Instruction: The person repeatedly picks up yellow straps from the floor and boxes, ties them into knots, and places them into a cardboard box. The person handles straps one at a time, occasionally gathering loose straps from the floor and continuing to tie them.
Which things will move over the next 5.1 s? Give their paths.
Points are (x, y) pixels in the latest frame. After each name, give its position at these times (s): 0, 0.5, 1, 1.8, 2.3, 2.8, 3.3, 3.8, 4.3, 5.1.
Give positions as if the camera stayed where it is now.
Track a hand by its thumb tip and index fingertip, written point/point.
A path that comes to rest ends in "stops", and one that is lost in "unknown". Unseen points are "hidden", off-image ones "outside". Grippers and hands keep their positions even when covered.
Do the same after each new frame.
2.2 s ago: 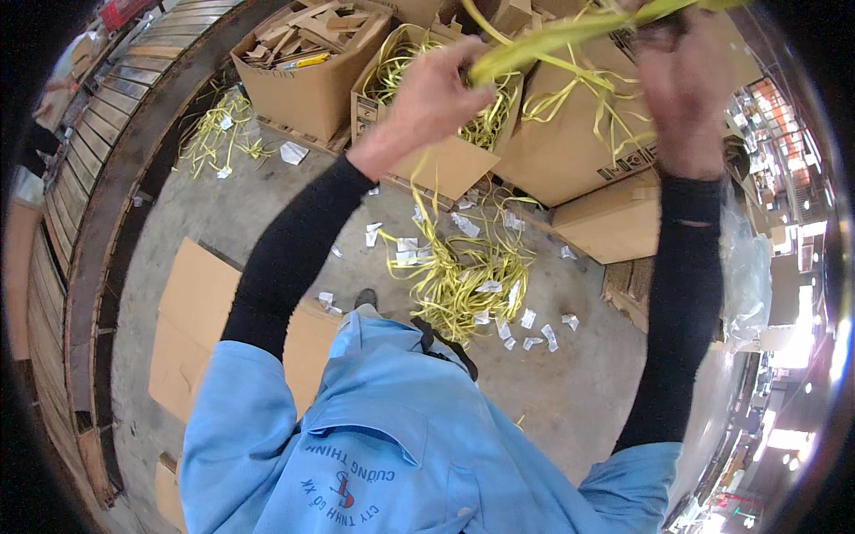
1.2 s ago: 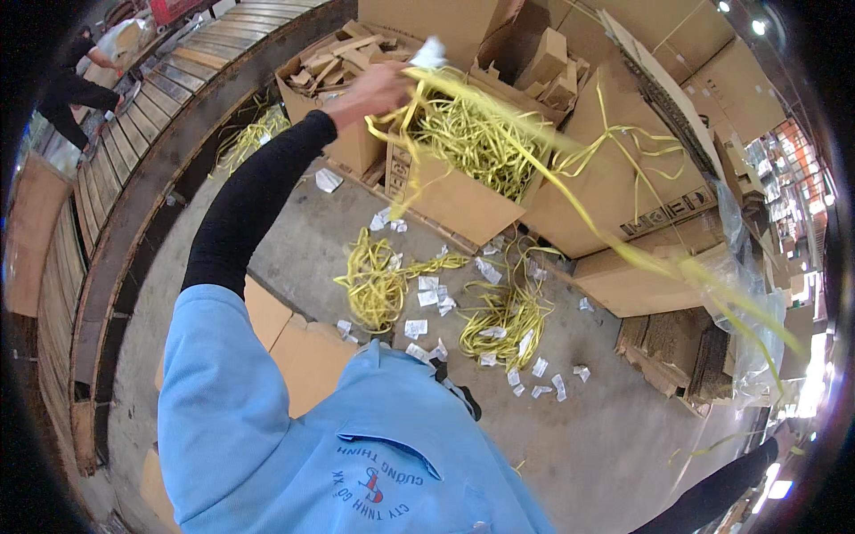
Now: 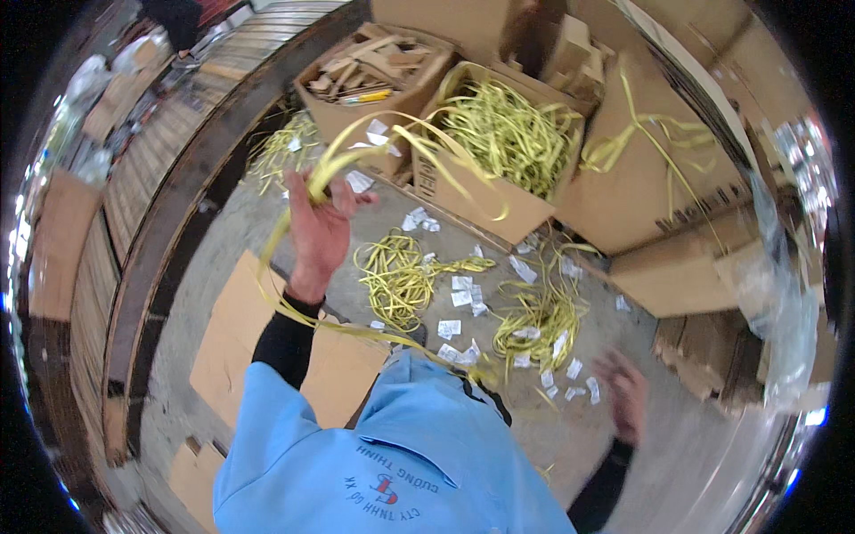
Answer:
long knotted yellow strap: (334, 158) (545, 279) (555, 302) (554, 294) (490, 304) (664, 448) (675, 394) (677, 358) (668, 353) (400, 248)
white paper label: (378, 132) (644, 229) (632, 249) (481, 277) (353, 160) (318, 177) hidden hidden hidden hidden
left hand: (289, 172)/(330, 173) (440, 339)/(433, 340) (449, 263)/(453, 245) (507, 276)/(495, 253) (366, 162)/(358, 156) (328, 194)/(307, 178) (581, 407)/(584, 398) (602, 302)/(607, 287) (545, 246)/(560, 235) (330, 69)/(325, 77)
right hand: (617, 384)/(613, 354) (609, 223)/(590, 210) (595, 270)/(587, 256) (504, 323)/(506, 311) (542, 376)/(537, 375) (650, 448)/(645, 443) (775, 405)/(775, 385) unknown

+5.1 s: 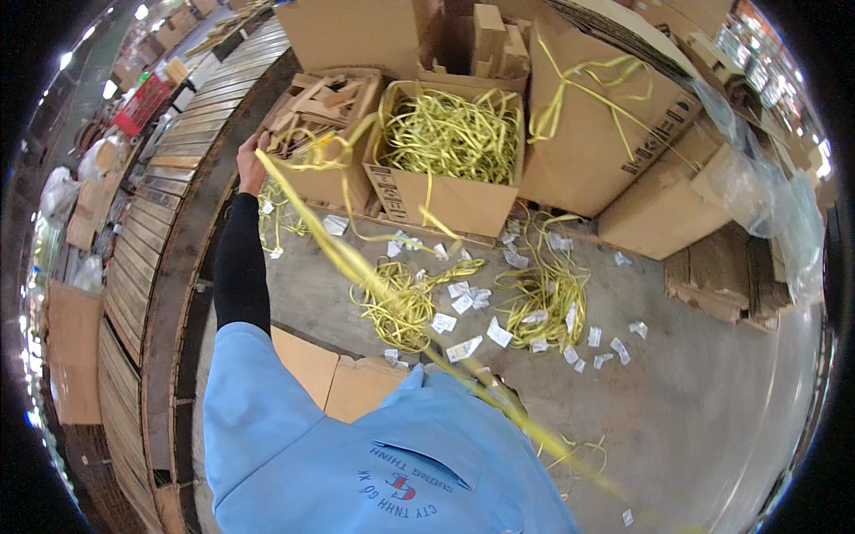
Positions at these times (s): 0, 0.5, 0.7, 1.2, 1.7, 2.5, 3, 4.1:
long knotted yellow strap: (361, 267) (254, 295) (310, 146) (528, 230) (554, 232) (527, 306) (514, 301) (489, 297)
left hand: (266, 132)/(265, 140) (208, 144)/(225, 134) (204, 175)/(229, 159) (375, 351)/(373, 316) (433, 268)/(445, 246) (483, 292)/(471, 268) (422, 269)/(428, 252) (478, 311)/(480, 289)
right hand: (710, 477)/(708, 484) (632, 450)/(611, 463) (597, 367)/(571, 365) (549, 241)/(537, 242) (561, 263)/(543, 264) (538, 306)/(554, 275) (536, 316)/(555, 294) (500, 323)/(510, 312)

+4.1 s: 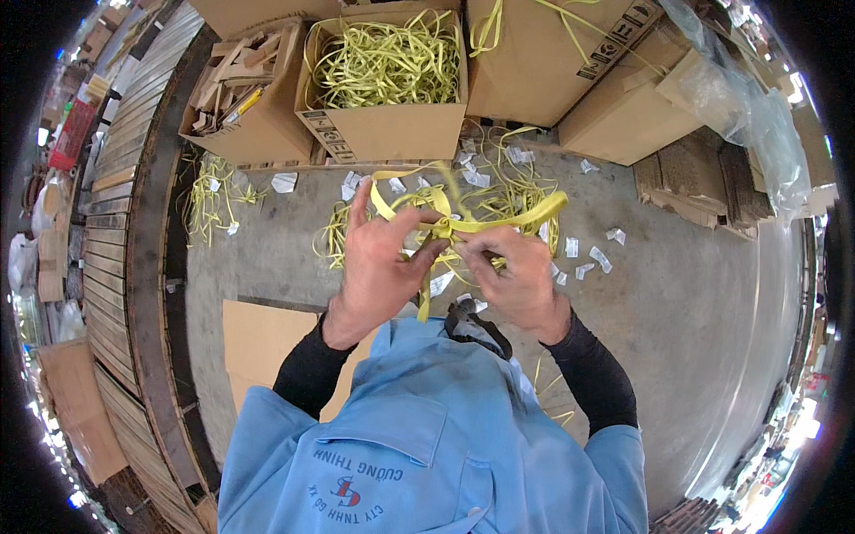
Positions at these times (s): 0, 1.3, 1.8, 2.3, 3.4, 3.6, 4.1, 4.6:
long knotted yellow strap: (445, 227) (441, 287) (439, 305) (439, 314) (445, 324) (441, 317) (446, 321) (450, 318)
left hand: (435, 246)/(432, 219) (435, 300)/(430, 273) (428, 315)/(404, 293) (434, 328)/(427, 306) (440, 335)/(424, 309) (434, 329)/(414, 308) (435, 331)/(421, 308) (438, 328)/(431, 300)
right hand: (463, 255)/(472, 241) (459, 303)/(447, 284) (454, 328)/(441, 308) (460, 338)/(443, 315) (469, 346)/(456, 326) (475, 341)/(461, 321) (473, 345)/(458, 326) (471, 338)/(461, 322)

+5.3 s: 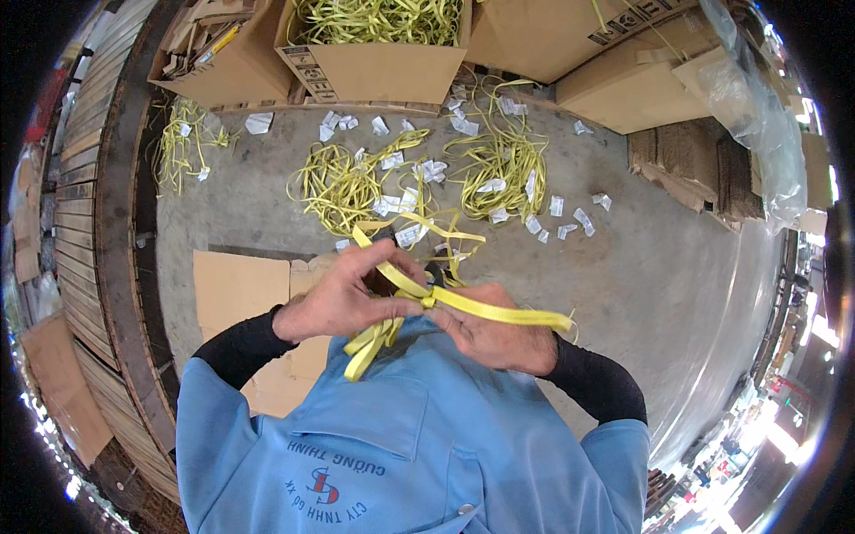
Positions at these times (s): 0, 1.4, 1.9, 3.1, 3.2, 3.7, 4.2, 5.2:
long knotted yellow strap: (432, 296) (440, 309) (444, 301) (451, 311) (450, 304) (465, 312) (498, 319) (432, 125)
left hand: (415, 312)/(413, 278) (433, 327)/(420, 289) (445, 319)/(435, 288) (372, 323)/(384, 325) (385, 320)/(380, 326) (409, 335)/(400, 329) (423, 345)/(409, 320) (151, 80)/(155, 72)
right hand: (431, 317)/(430, 306) (441, 332)/(447, 323) (441, 282)/(441, 283) (678, 269)/(677, 276) (684, 271)/(682, 279) (696, 295)/(694, 303) (724, 332)/(719, 342) (758, 382)/(758, 382)

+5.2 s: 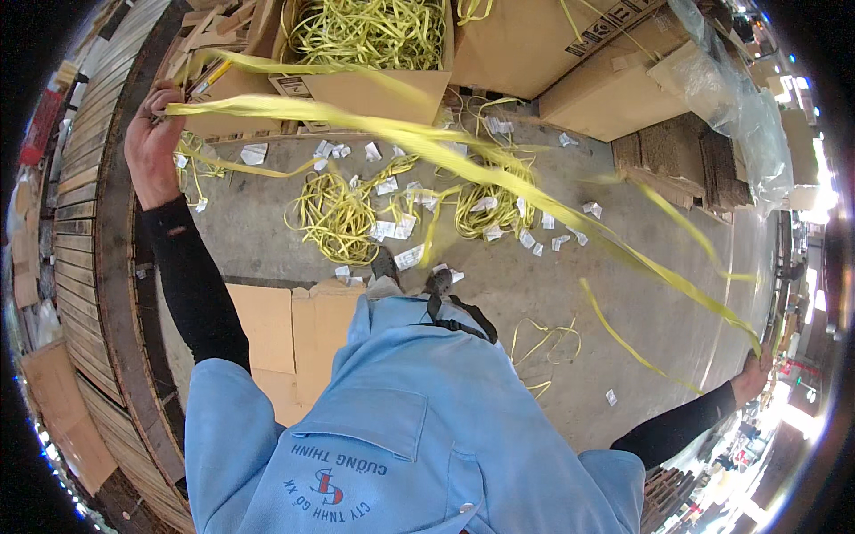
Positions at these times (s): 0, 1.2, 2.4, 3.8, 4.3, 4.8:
long knotted yellow strap: (427, 144) (404, 131) hidden (362, 55) (356, 65) hidden

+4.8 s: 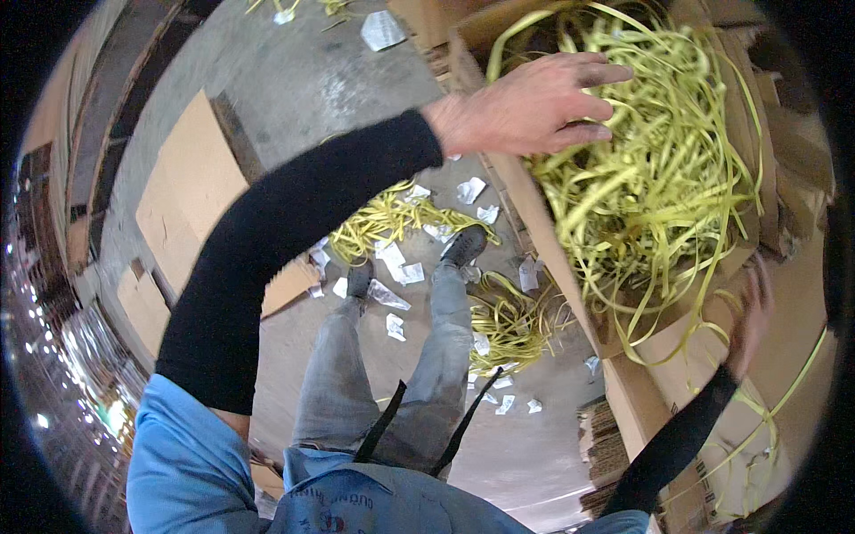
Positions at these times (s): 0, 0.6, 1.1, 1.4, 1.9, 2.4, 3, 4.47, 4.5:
tangled bunch of yellow straps: (383, 220) (376, 197) (294, 238) (301, 307) (371, 505) outside outside outside outside
left hand: (600, 137)/(594, 114) (337, 360)/(327, 350) (309, 339)/(304, 329) (327, 339)/(363, 339) outside unknown
right hand: (755, 272)/(756, 254) (345, 226)/(366, 217) (305, 333)/(304, 336) (319, 510)/(306, 487) outside outside outside outside outside

